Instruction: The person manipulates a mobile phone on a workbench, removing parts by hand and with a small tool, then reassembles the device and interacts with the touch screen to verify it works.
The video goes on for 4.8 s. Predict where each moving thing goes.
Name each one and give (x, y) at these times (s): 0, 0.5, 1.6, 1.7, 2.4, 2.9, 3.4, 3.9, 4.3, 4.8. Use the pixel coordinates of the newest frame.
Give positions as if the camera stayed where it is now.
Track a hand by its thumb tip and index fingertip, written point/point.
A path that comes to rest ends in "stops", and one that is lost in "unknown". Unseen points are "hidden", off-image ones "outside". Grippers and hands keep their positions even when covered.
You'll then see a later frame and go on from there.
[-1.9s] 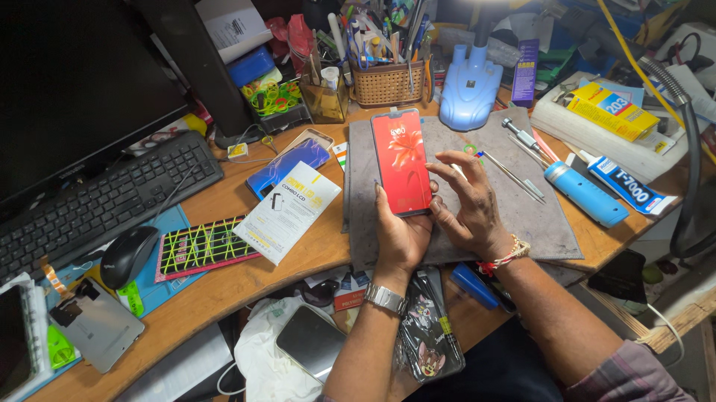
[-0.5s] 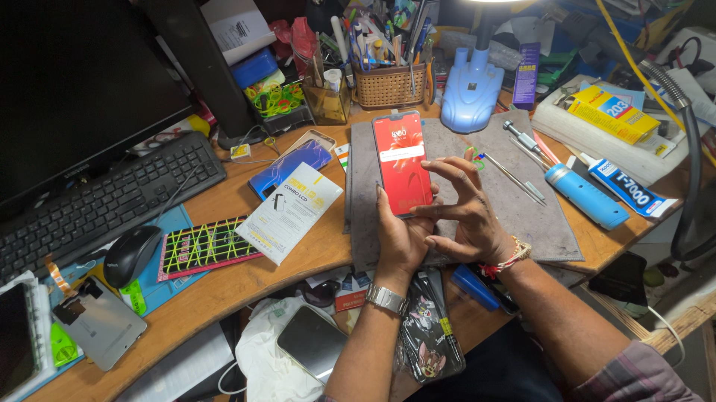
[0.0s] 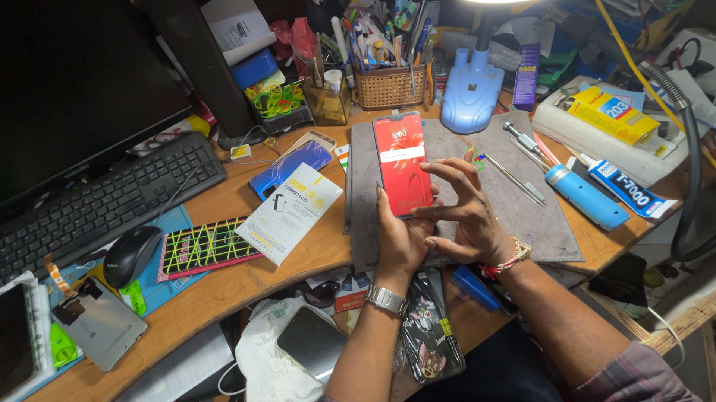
right hand: (425, 245)/(415, 215) (436, 201)/(428, 161) (427, 235)/(416, 196) (428, 243)/(414, 209) (447, 190)/(442, 151) (443, 193)/(437, 156) (434, 192)/(438, 156) (448, 157)/(430, 153) (436, 156)/(410, 154) (435, 155)/(411, 155)

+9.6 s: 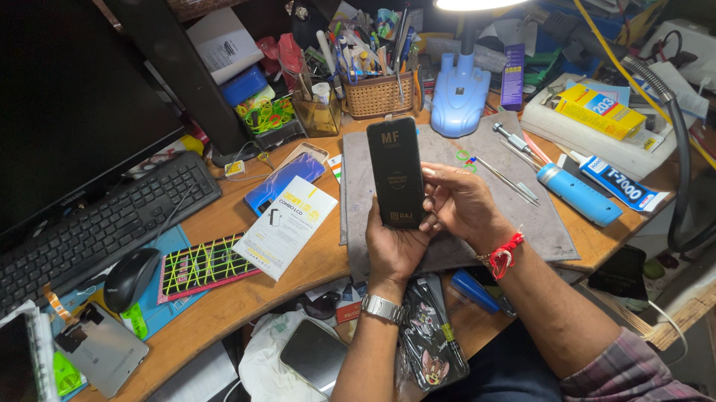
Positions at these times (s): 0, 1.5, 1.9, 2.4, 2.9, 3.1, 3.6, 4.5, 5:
right hand: (432, 171)/(406, 167) (435, 188)/(430, 162) (422, 227)/(408, 195) (420, 232)/(421, 173) (413, 267)/(391, 207) (414, 232)/(411, 179) (431, 223)/(438, 159) (428, 198)/(428, 131) (443, 206)/(453, 162)

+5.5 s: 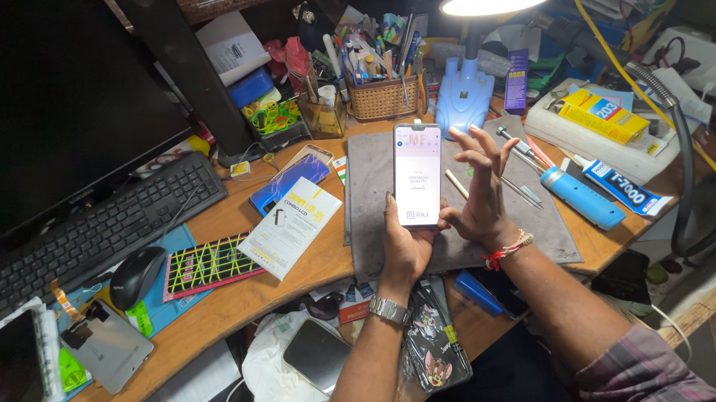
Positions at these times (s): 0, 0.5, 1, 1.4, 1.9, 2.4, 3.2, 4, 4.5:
right hand: (439, 216)/(456, 156) (437, 224)/(449, 168) (443, 236)/(454, 191) (437, 245)/(443, 203) (461, 224)/(457, 187) (469, 208)/(455, 179) (457, 231)/(425, 194) (457, 238)/(423, 205) (463, 202)/(434, 167)

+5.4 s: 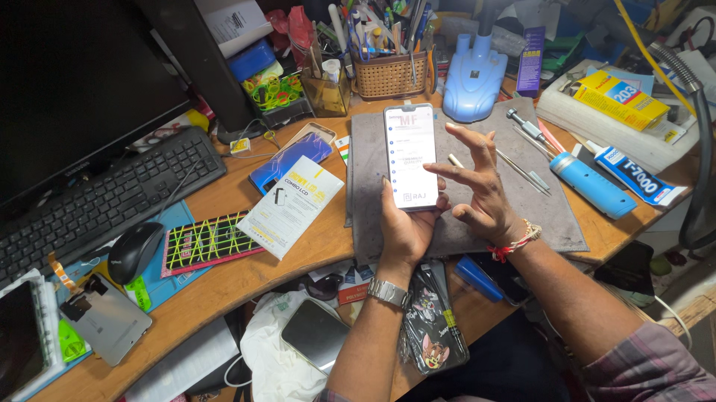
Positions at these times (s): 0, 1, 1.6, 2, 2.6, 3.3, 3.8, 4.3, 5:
right hand: (459, 215)/(427, 169) (437, 230)/(418, 178) (435, 216)/(422, 156) (443, 212)/(436, 145) (440, 233)/(424, 169) (432, 240)/(413, 175) (441, 179)/(453, 125) (418, 241)/(419, 175) (418, 242)/(411, 176)

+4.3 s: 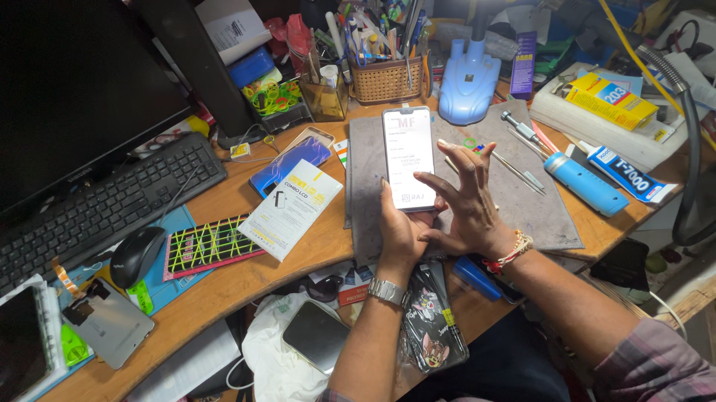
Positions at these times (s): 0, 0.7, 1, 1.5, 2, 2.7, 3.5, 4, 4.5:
right hand: (417, 238)/(417, 174) (417, 240)/(410, 175) (417, 241)/(408, 176) (416, 235)/(410, 167) (429, 210)/(428, 158) (429, 209)/(449, 144) (426, 209)/(456, 137) (424, 203)/(421, 166) (438, 174)/(424, 163)

